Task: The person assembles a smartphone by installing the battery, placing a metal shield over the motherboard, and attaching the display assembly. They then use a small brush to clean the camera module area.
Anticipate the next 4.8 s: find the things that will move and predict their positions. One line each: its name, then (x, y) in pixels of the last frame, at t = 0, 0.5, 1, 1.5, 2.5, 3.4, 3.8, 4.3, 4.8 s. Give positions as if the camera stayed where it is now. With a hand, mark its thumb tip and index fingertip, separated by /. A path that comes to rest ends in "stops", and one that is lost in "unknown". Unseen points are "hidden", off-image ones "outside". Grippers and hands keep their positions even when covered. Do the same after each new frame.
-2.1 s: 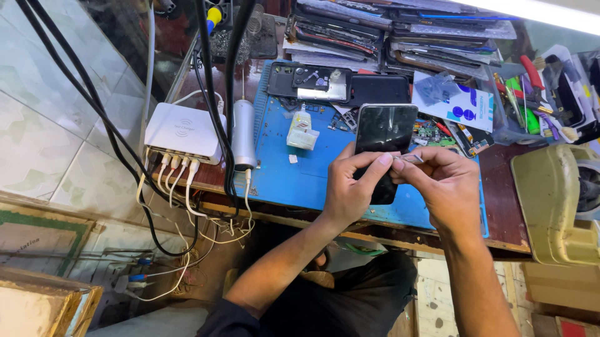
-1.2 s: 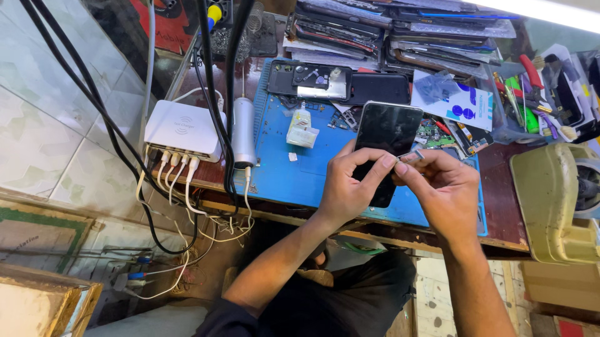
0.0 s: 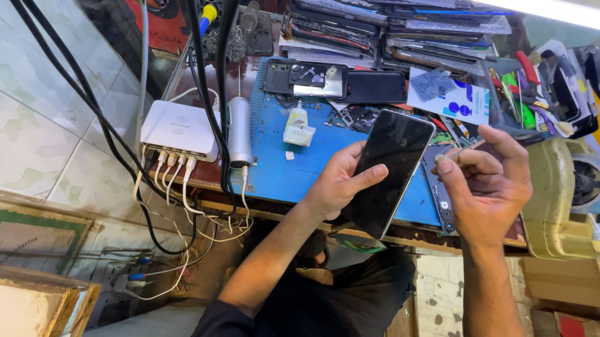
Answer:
smartphone with exposed battery: (388, 174) (393, 182) (391, 182) (394, 188) (390, 183) (390, 180) (390, 183) (374, 187) (382, 199)
small SIM card tray: (442, 160) (466, 172) (400, 181) (404, 188) (406, 183) hidden hidden hidden hidden
left hand: (384, 169)/(393, 148) (380, 191)/(385, 183) (367, 189)/(372, 180) (364, 195)/(373, 183) (363, 188)/(368, 179) (365, 185)/(372, 176) (363, 189)/(370, 178) (345, 195)/(357, 180) (350, 191)/(351, 164)
right hand: (444, 161)/(475, 140) (462, 175)/(483, 159) (423, 187)/(412, 171) (417, 196)/(406, 180) (413, 190)/(416, 181) (406, 198)/(402, 180) (409, 193)/(410, 184) (404, 196)/(410, 176) (418, 189)/(409, 187)

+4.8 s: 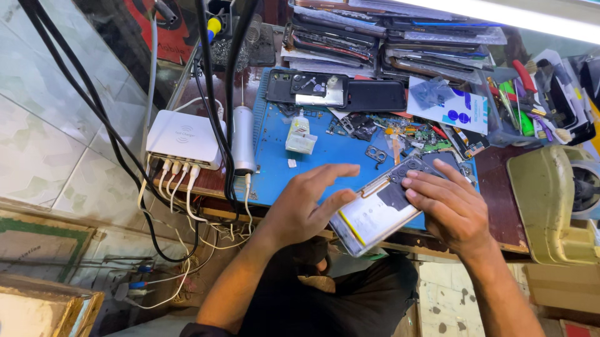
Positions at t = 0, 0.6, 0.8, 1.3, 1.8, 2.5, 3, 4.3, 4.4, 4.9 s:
smartphone with exposed battery: (382, 206) (378, 226) (370, 216) (366, 198) (364, 203) (365, 207) (369, 216) (363, 232) (360, 231) (345, 231)
green precision screwdriver: hidden hidden hidden hidden hidden hidden (562, 74) (490, 158) (469, 162) (422, 175)
left hand: (351, 198)/(352, 171) (367, 218)/(409, 214) (344, 195)/(393, 198) (336, 171)/(390, 173) (337, 177)/(382, 166) (337, 179)/(387, 174) (342, 193)/(388, 178) (331, 194)/(367, 175) (328, 193)/(361, 174) (314, 194)/(344, 173)
right hand: (418, 195)/(409, 194) (459, 165)/(477, 145) (566, 93)/(577, 86) (504, 104)/(518, 92) (502, 99)/(513, 89) (501, 114)/(504, 108) (555, 84)/(564, 79) (471, 172)/(477, 167) (461, 186)/(458, 177) (414, 196)/(415, 190)

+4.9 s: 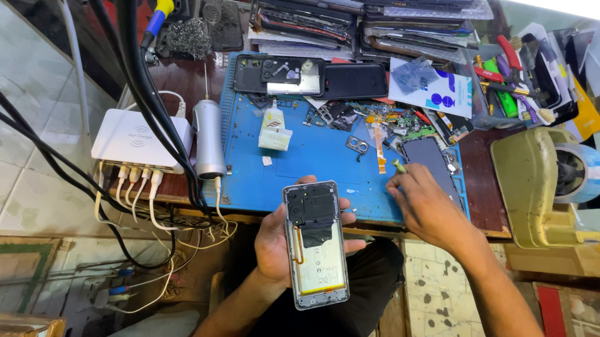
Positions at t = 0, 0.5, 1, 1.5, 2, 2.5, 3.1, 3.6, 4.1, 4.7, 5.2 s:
smartphone with exposed battery: (316, 244) (348, 258) (355, 268) (360, 270) (366, 274) (366, 278) stops
green precision screwdriver: (401, 170) (394, 223) (380, 242) (382, 242) (472, 242) (479, 245) (463, 244) (467, 249) (458, 249) (455, 253) (394, 247)
left hand: (280, 204)/(314, 177) (302, 209)/(350, 196) (312, 218)/(356, 206) (316, 215)/(360, 204) (361, 263)/(369, 207) (371, 254)/(371, 209) (370, 256)/(373, 211) (370, 249)/(376, 211) (368, 252)/(375, 213) (371, 252)/(379, 215) (364, 244)/(375, 217)
right hand: (393, 193)/(394, 187) (378, 236)/(380, 229) (367, 247)/(367, 239) (370, 250)/(369, 234) (443, 239)/(453, 219) (454, 243)/(487, 224) (443, 246)/(462, 222) (448, 251)/(469, 225) (438, 254)/(453, 228) (426, 254)/(440, 234) (375, 266)/(376, 250)

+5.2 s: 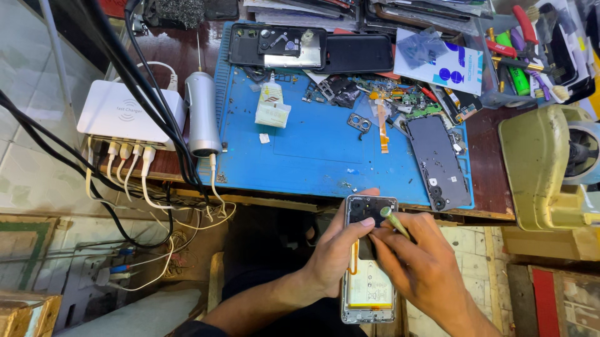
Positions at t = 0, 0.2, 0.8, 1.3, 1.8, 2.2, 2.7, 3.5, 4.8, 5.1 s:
smartphone with exposed battery: (368, 259) (368, 261) (373, 263) (372, 264) (376, 265) (375, 266) (374, 264) (379, 268) stops
green precision screwdriver: (397, 225) (393, 217) (375, 229) (369, 245) (377, 241) (382, 233) (364, 233) (384, 235) (380, 249) (382, 247)
left hand: (365, 222)/(377, 194) (347, 205)/(379, 195) (337, 204)/(383, 198) (333, 203)/(381, 198) (337, 203)/(383, 201) (337, 202)/(384, 200) (338, 202)/(384, 198) (347, 206)/(390, 204) stops
right hand: (376, 244)/(378, 228) (372, 243)/(376, 228) (364, 247)/(366, 230) (368, 256)/(369, 246) (367, 255)/(372, 241) (367, 252)/(366, 231) (364, 250)/(364, 238) (373, 249)/(375, 235) (374, 263)/(378, 251) (371, 269)/(376, 246)

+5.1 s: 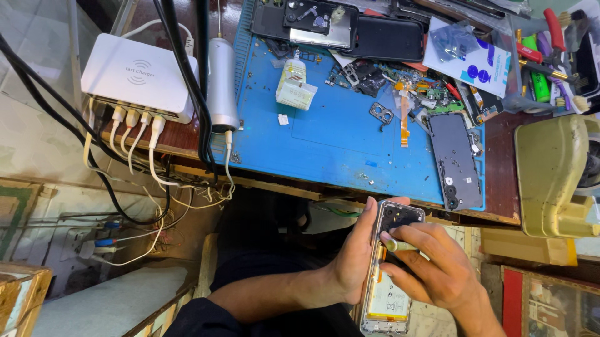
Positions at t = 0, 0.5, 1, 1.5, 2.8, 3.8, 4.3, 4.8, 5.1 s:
green precision screwdriver: (397, 245) (399, 239) (389, 242) (406, 236) (411, 229) (397, 242) (415, 235) (413, 230) (404, 244)
left hand: (366, 201)/(407, 205) (366, 200)/(407, 205) (366, 199)/(405, 205) (366, 201)/(406, 210) (370, 206)/(408, 215) (367, 201)/(411, 211) (371, 204)/(414, 214) stops
right hand: (384, 266)/(393, 243) (383, 266)/(390, 235) (378, 270)/(388, 245) (384, 268)/(385, 234) (389, 247)/(390, 234) (391, 256)/(387, 238) (395, 247)/(396, 235) (394, 248)/(400, 238) (395, 256)/(399, 246)

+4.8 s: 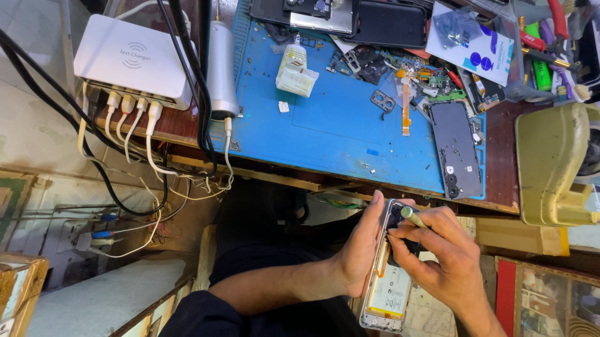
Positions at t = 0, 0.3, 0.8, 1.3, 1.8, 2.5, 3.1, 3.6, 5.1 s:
smartphone with exposed battery: (390, 266) (390, 265) (393, 264) (397, 268) (394, 269) (392, 265) (388, 261) (371, 256) (372, 261)
green precision screwdriver: (414, 220) (404, 234) (476, 232) (456, 232) (452, 240) (436, 238) (427, 235) (470, 169) (400, 231)
left hand: (373, 196)/(413, 205) (374, 195)/(416, 206) (378, 199)/(418, 205) (383, 203)/(419, 208) (381, 201)/(418, 206) (377, 199)/(414, 202) (372, 198)/(407, 200) (349, 192)/(389, 191) (374, 260)/(387, 196)
right hand: (395, 238)/(400, 228) (395, 246)/(400, 236) (454, 231)/(453, 213) (434, 233)/(499, 215) (423, 236)/(490, 233) (419, 246)/(484, 237) (420, 244)/(466, 235) (450, 174)/(449, 158) (385, 245)/(387, 230)

